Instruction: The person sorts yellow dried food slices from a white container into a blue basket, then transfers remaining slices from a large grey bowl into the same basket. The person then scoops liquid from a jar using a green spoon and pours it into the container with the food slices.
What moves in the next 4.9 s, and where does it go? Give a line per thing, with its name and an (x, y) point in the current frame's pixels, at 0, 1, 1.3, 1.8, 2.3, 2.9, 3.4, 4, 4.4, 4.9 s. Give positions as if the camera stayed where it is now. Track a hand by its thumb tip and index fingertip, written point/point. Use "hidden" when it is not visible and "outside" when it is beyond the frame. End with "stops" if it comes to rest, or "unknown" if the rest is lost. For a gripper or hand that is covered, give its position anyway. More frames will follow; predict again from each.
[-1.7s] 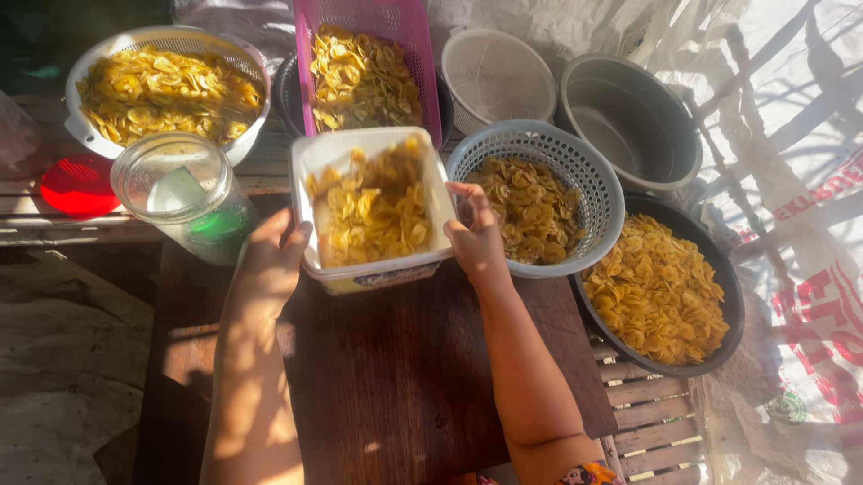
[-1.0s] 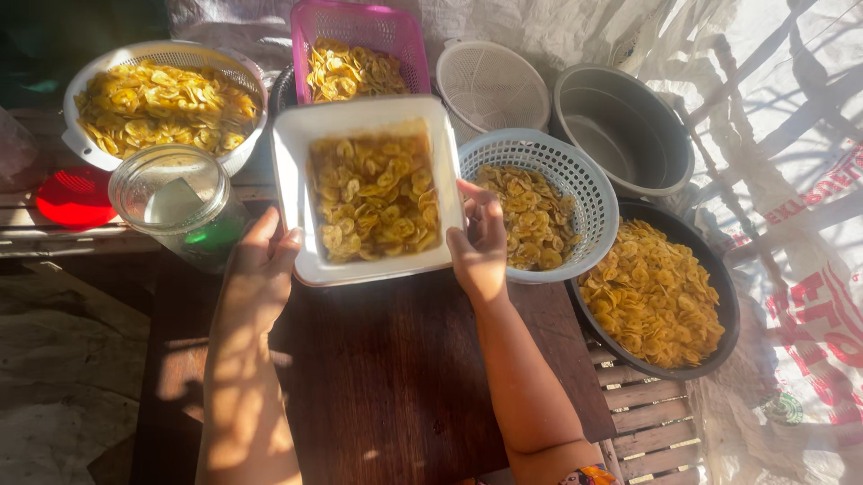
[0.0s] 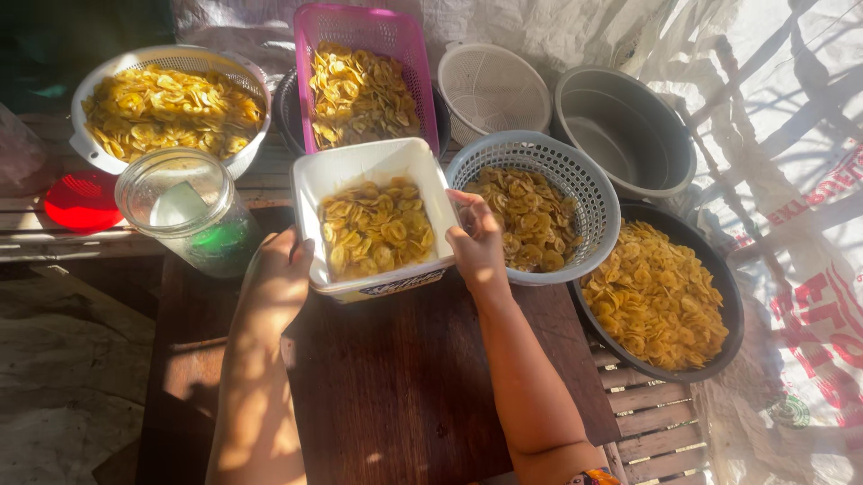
white square plastic tub of banana chips: (375, 218) (367, 197) (368, 213) (363, 187) (369, 181) (363, 192) (362, 186) (364, 189) (364, 212) (361, 218)
left hand: (306, 233)/(303, 236) (305, 231)/(302, 226) (305, 231)/(310, 224) (300, 228)/(306, 223) (303, 227)/(309, 220) (298, 230)/(299, 231) (295, 232)/(296, 231) (305, 230)/(313, 219) (298, 233)/(306, 224) (297, 233)/(299, 228)

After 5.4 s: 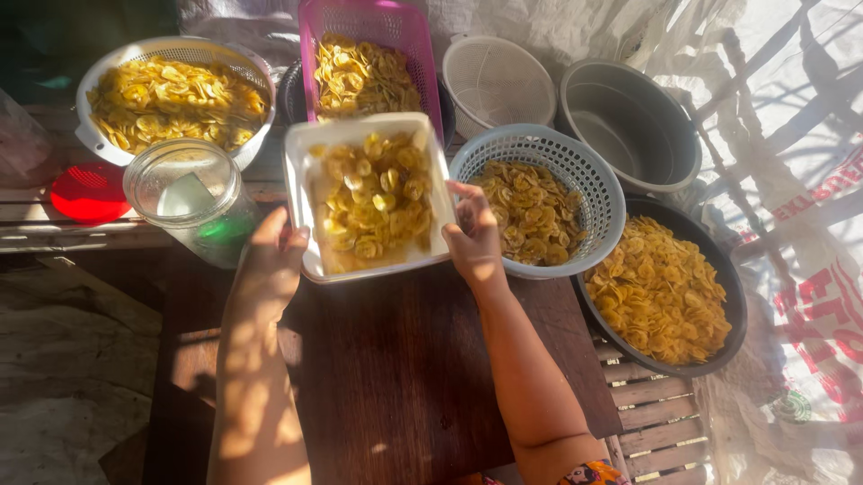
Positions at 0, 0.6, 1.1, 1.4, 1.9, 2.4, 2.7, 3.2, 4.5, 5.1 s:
white square plastic tub of banana chips: (369, 198) (375, 215) (370, 196) (371, 206) (374, 181) (367, 180) (369, 181) (371, 178) (372, 204) (371, 185)

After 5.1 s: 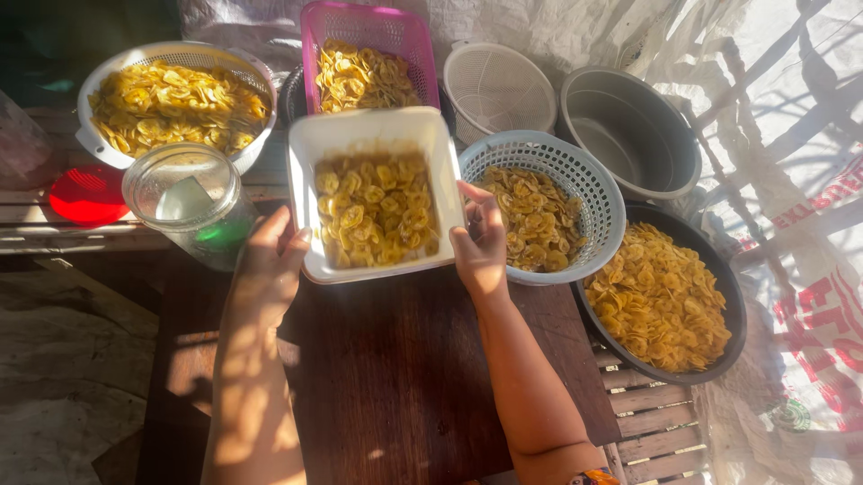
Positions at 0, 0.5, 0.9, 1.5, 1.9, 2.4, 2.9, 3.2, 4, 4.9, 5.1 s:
white square plastic tub of banana chips: (375, 195) (373, 221) (374, 188) (368, 194) (374, 216) (368, 224) (369, 203) (367, 223) (368, 187) (372, 228) (366, 187)
left hand: (306, 229)/(301, 219) (305, 238)/(306, 228) (306, 237)/(297, 224) (305, 234)/(304, 226) (307, 235)/(305, 222) (304, 236)/(304, 227) (304, 237)/(299, 226) (306, 239)/(304, 232) (301, 233)/(298, 228) (309, 241)/(307, 238) (303, 235)/(302, 232)
right hand: (454, 233)/(458, 190) (447, 237)/(448, 196) (454, 236)/(457, 192) (448, 234)/(451, 194) (450, 237)/(450, 196) (445, 236)/(445, 195) (448, 237)/(450, 199) (444, 239)/(440, 201) (447, 236)/(451, 193) (447, 239)/(446, 198) (448, 234)/(453, 191)

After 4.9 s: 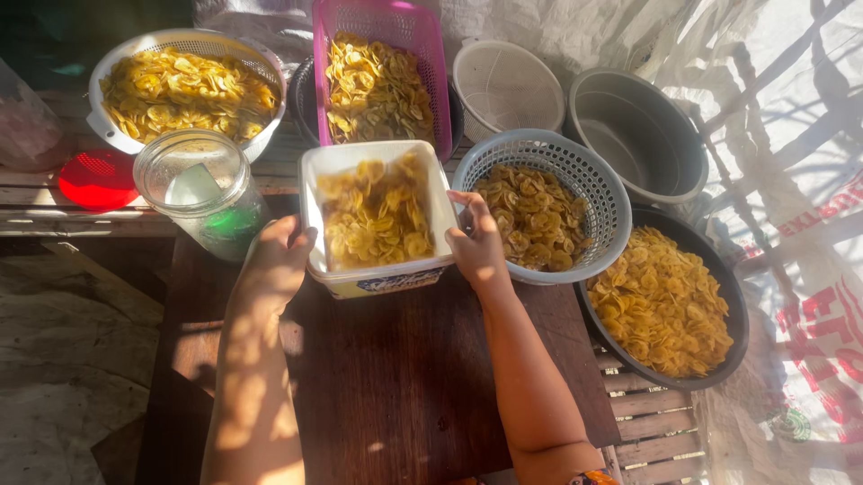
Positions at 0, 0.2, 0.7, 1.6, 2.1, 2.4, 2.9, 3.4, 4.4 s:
white square plastic tub of banana chips: (378, 217) (373, 175) (381, 176) (377, 176) (377, 176) (380, 181) (380, 183) (380, 201) (376, 207)
left hand: (314, 228)/(313, 225) (309, 223)/(308, 219) (307, 221)/(303, 211) (313, 218)/(311, 205) (309, 220)/(303, 204) (316, 225)/(316, 220) (314, 223)/(313, 219) (313, 223)/(311, 207) (317, 226)/(324, 212)

